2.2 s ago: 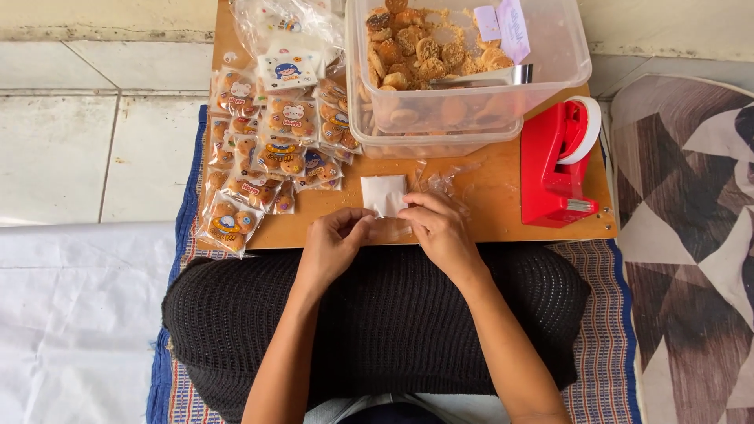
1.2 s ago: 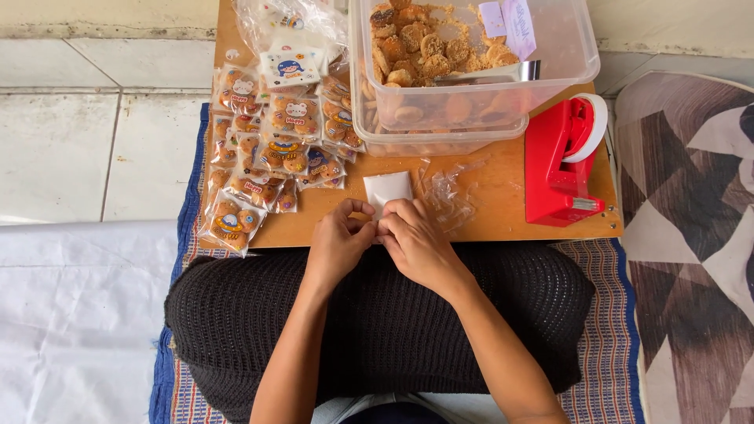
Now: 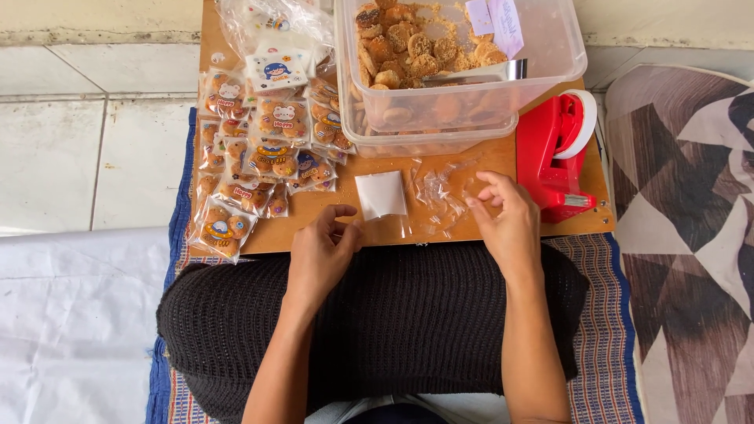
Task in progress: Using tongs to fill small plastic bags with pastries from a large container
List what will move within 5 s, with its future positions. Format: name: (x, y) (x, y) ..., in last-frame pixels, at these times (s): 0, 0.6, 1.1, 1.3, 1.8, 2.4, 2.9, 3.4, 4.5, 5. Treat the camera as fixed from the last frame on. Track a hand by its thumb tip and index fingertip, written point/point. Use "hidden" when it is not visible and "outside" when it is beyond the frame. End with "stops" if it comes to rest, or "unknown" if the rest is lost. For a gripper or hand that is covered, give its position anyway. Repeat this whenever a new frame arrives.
filled pastry bag with white back: (382, 197) (382, 197) (382, 197) (383, 196) (381, 199) (378, 202) (375, 203) (378, 199) (276, 191) (196, 147)
left hand: (354, 226)/(354, 216) (355, 228)/(353, 212) (361, 225)/(364, 225) (369, 222)/(373, 232) (364, 225)/(370, 225) (358, 225)/(358, 222) (356, 223)/(353, 214) (383, 232)/(380, 200) (278, 200)/(261, 175) (196, 144)/(193, 135)
right hand: (472, 203)/(477, 177) (455, 204)/(471, 166) (428, 215)/(413, 209) (414, 219)/(401, 224) (408, 222)/(398, 221) (405, 217)/(410, 222) (401, 222)/(414, 221) (400, 212)/(398, 210) (306, 218)/(317, 192) (233, 175)/(221, 156)

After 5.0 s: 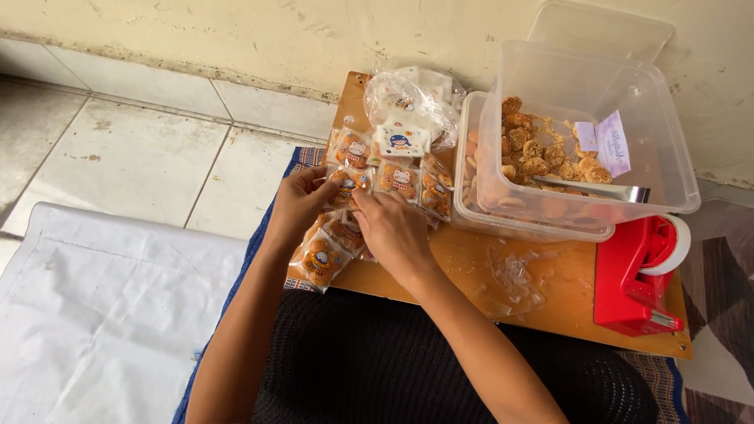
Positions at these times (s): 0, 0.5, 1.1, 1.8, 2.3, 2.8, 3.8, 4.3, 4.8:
filled pastry bag with white back: (345, 186) (320, 109) (350, 105) (353, 115) stops
small white bag with blue cartoon print: (401, 141) (401, 141) (401, 141) (388, 146) (393, 133) (386, 130) (394, 119) (413, 93) (433, 231)
left hand: (341, 182)/(335, 173) (310, 103)/(303, 97) (344, 101)/(341, 97) (372, 140)/(374, 139) (383, 135)/(383, 129) (378, 113)/(383, 124) (390, 120)/(390, 131) (389, 128)/(383, 127) (397, 157)/(419, 198)
right hand: (359, 214)/(355, 195) (343, 187)/(345, 177) (396, 149)/(391, 136) (405, 149)/(396, 150) (398, 139)/(395, 143) (397, 140)/(399, 146) (399, 130)/(398, 125) (439, 106)/(431, 92) (470, 224)/(451, 224)

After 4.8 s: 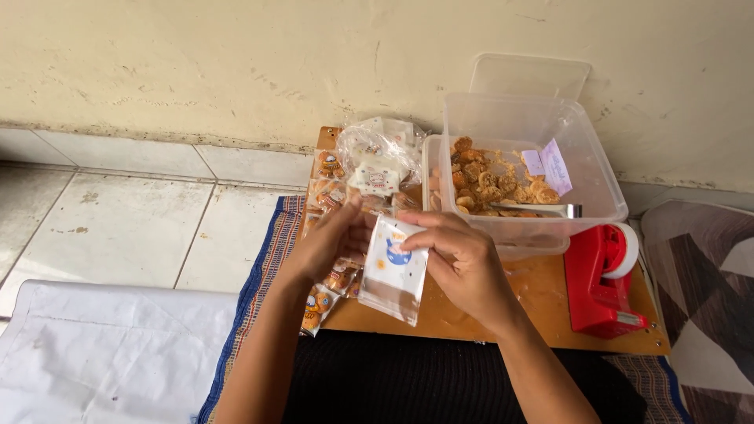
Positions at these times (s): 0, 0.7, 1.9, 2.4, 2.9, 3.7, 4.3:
small white bag with blue cartoon print: (396, 257) (424, 267) (467, 276) (463, 278) (466, 278) (426, 276) (425, 271)
metal tongs: (536, 210) (536, 210) (536, 210) (536, 210) (536, 210) (538, 202) (542, 161)
left hand: (356, 196)/(384, 229) (423, 270)/(419, 263) (458, 280)/(456, 293) (450, 282)/(447, 282) (447, 285)/(451, 293) (415, 283)/(416, 281) (416, 278)/(418, 273)
right hand: (422, 247)/(404, 248) (478, 266)/(474, 248) (509, 249)/(499, 240) (499, 263)/(490, 250) (503, 260)/(496, 242) (550, 211)/(550, 188) (576, 154)/(564, 158)

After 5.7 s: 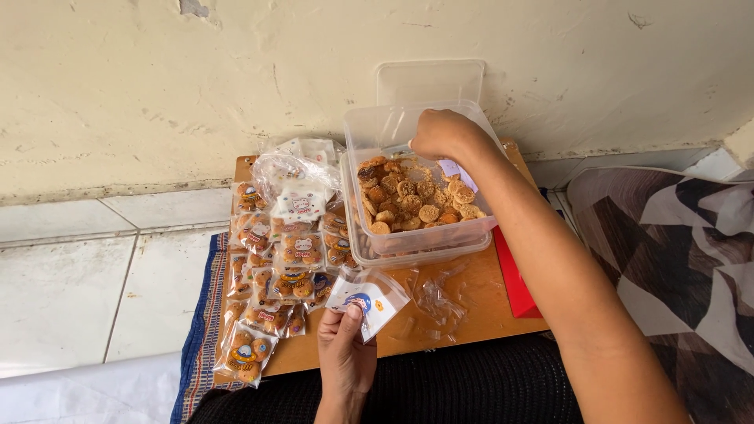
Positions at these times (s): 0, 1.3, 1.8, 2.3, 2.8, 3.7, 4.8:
small white bag with blue cartoon print: (363, 303) (362, 304) (363, 304) (367, 292) (378, 278) (385, 282) (390, 279)
metal tongs: (412, 150) (401, 155) (402, 156) (406, 148) (454, 165) (457, 244) (432, 272)
round golden pastry: (377, 161) (365, 165) (364, 163) (370, 159) (404, 172) (405, 269) (400, 307)
left hand: (354, 310)/(354, 304) (352, 313)/(353, 301) (352, 312)/(352, 303) (357, 304)/(358, 298) (365, 285)/(365, 296) (369, 289)/(376, 296) (380, 294)/(379, 287)
right hand: (435, 145)/(436, 151) (411, 155)/(421, 165) (401, 153)/(413, 163) (419, 153)/(423, 160) (483, 166)/(477, 182) (483, 246)/(474, 241) (455, 272)/(457, 274)

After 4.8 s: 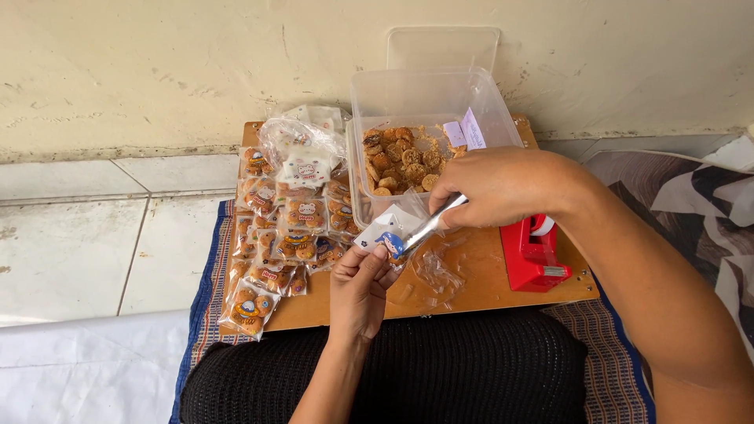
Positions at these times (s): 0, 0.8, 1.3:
small white bag with blue cartoon print: (390, 239) (371, 248) (367, 248)
metal tongs: (431, 225) (427, 121) (392, 130)
round golden pastry: (397, 253) (380, 262) (376, 263)
left hand: (380, 254)/(379, 247) (359, 260)/(362, 253) (356, 259)/(361, 249)
right hand: (454, 224)/(456, 229) (449, 122)/(445, 113) (415, 118)/(413, 120)

